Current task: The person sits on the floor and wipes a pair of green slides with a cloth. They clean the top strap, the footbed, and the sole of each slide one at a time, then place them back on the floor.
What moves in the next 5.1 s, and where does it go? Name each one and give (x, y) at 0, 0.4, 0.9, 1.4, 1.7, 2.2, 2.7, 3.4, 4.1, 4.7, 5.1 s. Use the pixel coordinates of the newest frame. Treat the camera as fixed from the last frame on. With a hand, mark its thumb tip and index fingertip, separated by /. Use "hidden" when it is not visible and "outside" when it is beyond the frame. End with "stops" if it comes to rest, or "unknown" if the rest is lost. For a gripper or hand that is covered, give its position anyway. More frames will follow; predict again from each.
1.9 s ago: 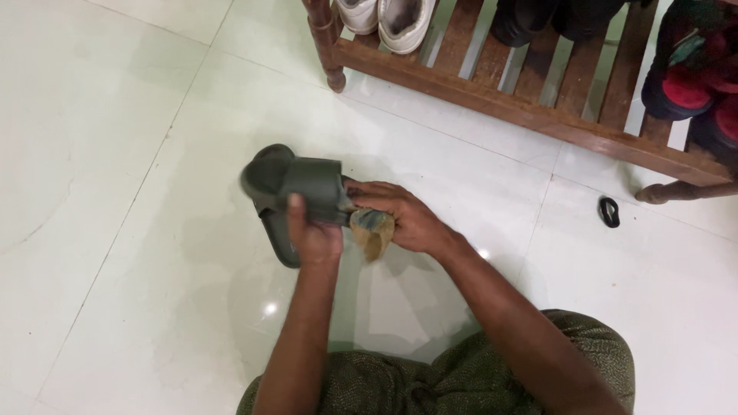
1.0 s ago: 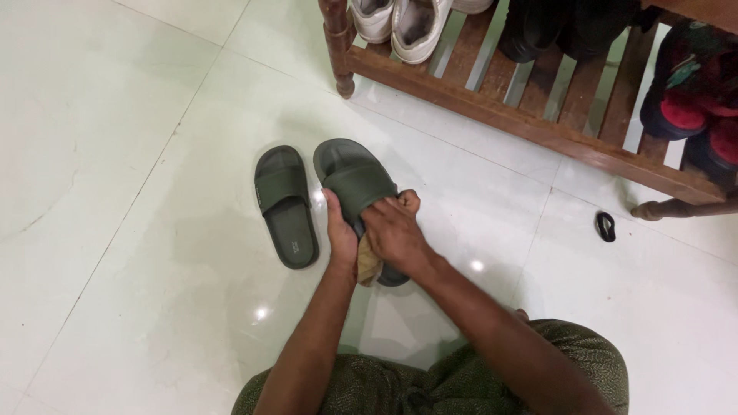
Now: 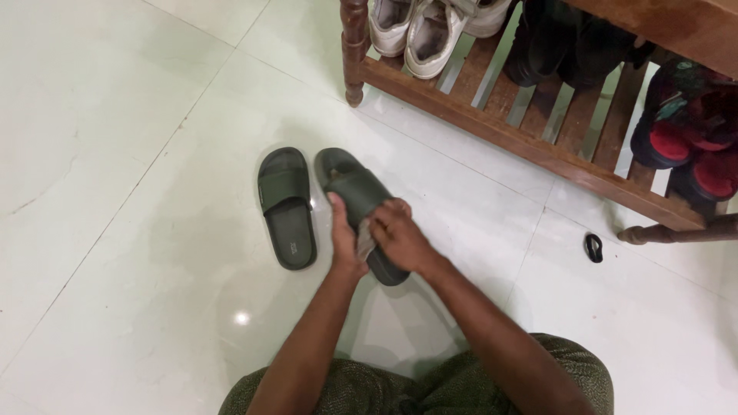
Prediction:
green slide sandal: (359, 205) (342, 199) (331, 187) (370, 200) (308, 179) (356, 188) (357, 189) (359, 192) (382, 222) (340, 190) (321, 190)
tan and blue cloth: (366, 237) (363, 228) (345, 216) (375, 217) (335, 218) (361, 214) (371, 218) (417, 173) (426, 171) (401, 217) (382, 203)
left hand: (325, 199)/(356, 186) (312, 195)/(344, 182) (312, 185)/(357, 186) (349, 195)/(383, 190) (285, 187)/(328, 179) (330, 186)/(365, 183) (333, 191)/(372, 187) (348, 201)/(364, 187) (336, 188)/(392, 204) (349, 210)/(316, 171) (301, 193)/(312, 181)
right hand: (369, 222)/(364, 215) (374, 220)/(365, 204) (368, 226)/(351, 203) (386, 212)/(379, 205) (362, 240)/(346, 221) (377, 218)/(360, 200) (383, 217)/(373, 200) (420, 188)/(415, 161) (421, 176)/(421, 157) (409, 191)/(393, 197) (377, 210)/(377, 205)

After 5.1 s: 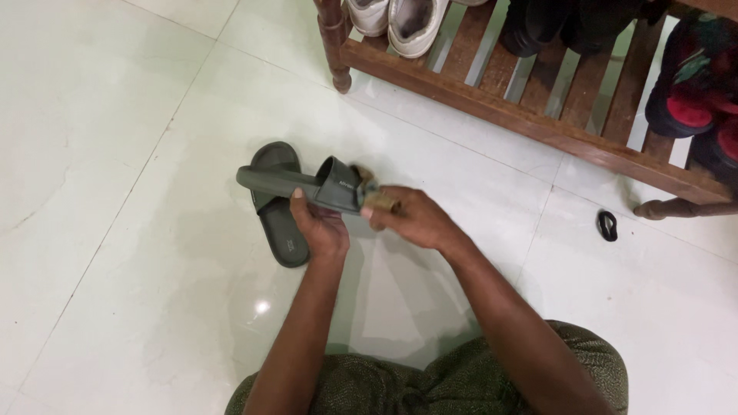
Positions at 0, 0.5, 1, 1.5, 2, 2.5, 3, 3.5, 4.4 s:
green slide sandal: (314, 187) (304, 199) (325, 188) (331, 192) (318, 185) (381, 171) (382, 152) (377, 167) (404, 162)
tan and blue cloth: (376, 196) (361, 229) (352, 246) (358, 252) (389, 211) (450, 153) (355, 196) (455, 149) (450, 163)
left hand: (295, 191)/(306, 177) (268, 194)/(299, 170) (289, 183)/(336, 180) (292, 188)/(324, 174) (246, 177)/(288, 161) (368, 200)/(352, 175) (351, 205)/(355, 192) (357, 201)/(351, 186) (375, 213)/(386, 194)
right hand: (370, 204)/(372, 198) (365, 246)/(351, 214) (341, 277)/(331, 225) (342, 282)/(352, 213) (368, 223)/(375, 206) (428, 155)/(448, 130) (366, 235)/(343, 207) (450, 139)/(444, 134) (438, 161)/(443, 146)

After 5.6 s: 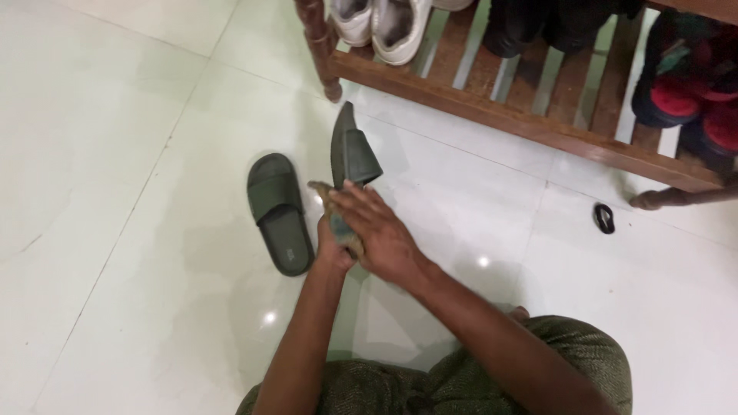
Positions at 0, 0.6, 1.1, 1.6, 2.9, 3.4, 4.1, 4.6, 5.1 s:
green slide sandal: (351, 164) (390, 215) (385, 220) (382, 214) (324, 176) (359, 185) (382, 197) (378, 192) (304, 182)
tan and blue cloth: (339, 224) (421, 142) (424, 151) (412, 152) (328, 237) (343, 230) (362, 227) (358, 236) (318, 244)
left hand: (328, 199)/(353, 192) (368, 207)/(389, 248) (376, 249)/(389, 220) (362, 242)/(398, 214) (301, 196)/(344, 186) (328, 201)/(361, 190) (356, 212)/(384, 206) (355, 208)/(384, 204) (284, 197)/(330, 188)
right hand: (341, 237)/(330, 199) (433, 150)/(434, 129) (420, 151)/(420, 142) (421, 160)/(416, 145) (318, 290)/(336, 212) (333, 255)/(354, 205) (356, 228)/(370, 210) (353, 227)/(375, 218) (315, 288)/(332, 215)

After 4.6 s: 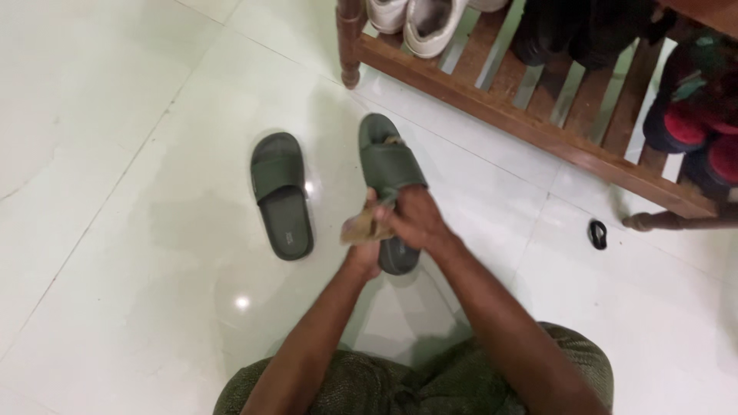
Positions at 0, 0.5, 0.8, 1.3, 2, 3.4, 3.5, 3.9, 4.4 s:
green slide sandal: (391, 182) (320, 163) (365, 172) (314, 169) (362, 197) (310, 187) (323, 188) (354, 195) (313, 174)
tan and blue cloth: (368, 224) (331, 227) (353, 222) (335, 230) (443, 161) (340, 238) (344, 247) (359, 167) (410, 211)
left hand: (367, 196)/(394, 195) (298, 176)/(347, 172) (350, 195)/(379, 191) (294, 180)/(342, 173) (272, 172)/(345, 168) (275, 179)/(309, 160) (282, 180)/(310, 159) (317, 179)/(349, 159) (298, 183)/(321, 161)
right hand: (366, 214)/(385, 208) (325, 271)/(347, 200) (356, 218)/(380, 193) (350, 252)/(342, 214) (429, 161)/(423, 160) (332, 301)/(340, 216) (332, 298)/(345, 211) (335, 254)/(349, 199) (423, 185)/(409, 188)

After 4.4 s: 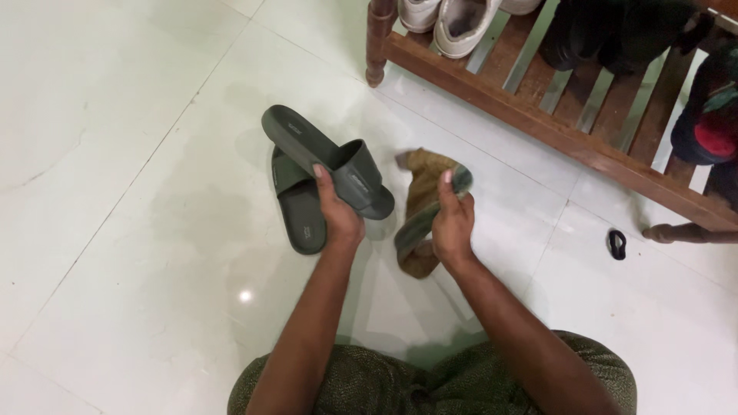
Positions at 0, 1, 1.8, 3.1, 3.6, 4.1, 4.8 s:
green slide sandal: (330, 164) (334, 160) (390, 176) (413, 173) (427, 177) (373, 170) (377, 161)
tan and blue cloth: (426, 207) (410, 217) (410, 261) (428, 212) (432, 216) (451, 179) (375, 208)
left hand: (314, 172)/(338, 152) (360, 184)/(344, 162) (396, 204)/(390, 169) (423, 196)/(402, 149) (405, 202)/(396, 155) (369, 183)/(390, 175) (370, 200)/(385, 178)
right hand: (441, 181)/(425, 184) (380, 203)/(384, 167) (425, 168)/(422, 145) (436, 154)/(430, 133) (441, 172)/(433, 160) (479, 130)/(459, 134) (384, 214)/(382, 189)

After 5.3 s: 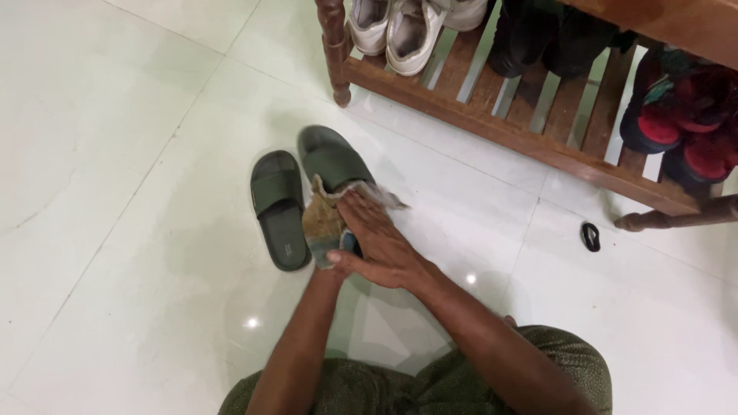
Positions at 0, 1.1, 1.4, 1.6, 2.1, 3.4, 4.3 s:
green slide sandal: (340, 173) (359, 201) (359, 201) (359, 201) (359, 201) (340, 197) (317, 195)
tan and blue cloth: (329, 222) (399, 226) (392, 227) (402, 225) (393, 229) (380, 217) (378, 191)
left hand: (337, 213)/(356, 194) (394, 237)/(381, 218) (403, 250)/(371, 219) (412, 247)/(375, 221) (369, 229)/(365, 212) (298, 190)/(333, 176) (281, 184)/(310, 168)
right hand: (340, 248)/(348, 205) (502, 215)/(490, 204) (479, 239)/(471, 232) (457, 234)/(449, 230) (387, 235)/(385, 235) (329, 283)/(345, 230) (373, 211)/(366, 201)

